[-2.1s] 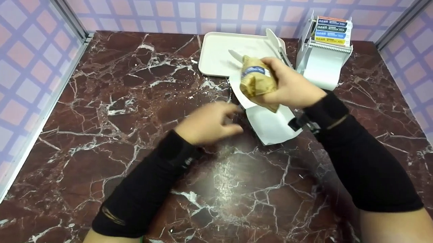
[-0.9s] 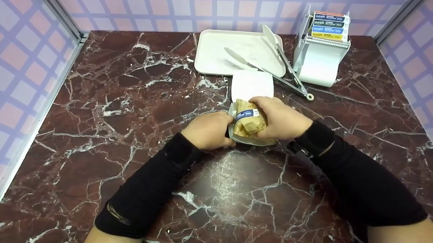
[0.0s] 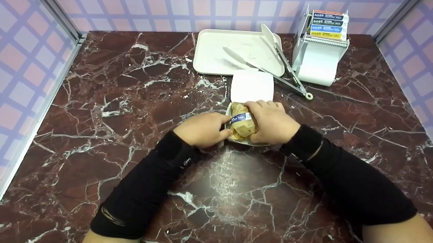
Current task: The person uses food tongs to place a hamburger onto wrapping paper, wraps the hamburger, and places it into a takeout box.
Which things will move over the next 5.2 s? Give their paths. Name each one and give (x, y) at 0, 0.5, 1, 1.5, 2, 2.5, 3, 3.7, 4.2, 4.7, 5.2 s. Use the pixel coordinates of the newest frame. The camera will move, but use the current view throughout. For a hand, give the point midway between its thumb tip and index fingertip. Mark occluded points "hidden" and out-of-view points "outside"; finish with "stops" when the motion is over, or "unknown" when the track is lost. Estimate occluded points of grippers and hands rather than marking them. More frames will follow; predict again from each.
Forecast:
green and white takeout box: (251, 105) (247, 105) (244, 105) (246, 106) (243, 107) (243, 105) (244, 107) (243, 113) stops
left hand: (231, 124) (227, 129) (235, 117) (234, 112) (237, 118) (234, 118) (231, 117) (228, 112) (231, 112) (235, 112) (236, 113)
right hand: (245, 120) (246, 120) (245, 119) (262, 86) (256, 85) (253, 86) (253, 85) (254, 104) (250, 112) (252, 110) (248, 112)

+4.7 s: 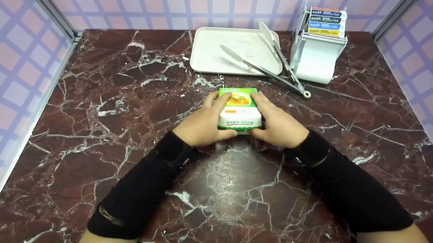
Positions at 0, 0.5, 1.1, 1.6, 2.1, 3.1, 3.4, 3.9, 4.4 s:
left hand: (232, 110) (233, 112) (232, 111) (230, 111) (228, 108) (225, 105) stops

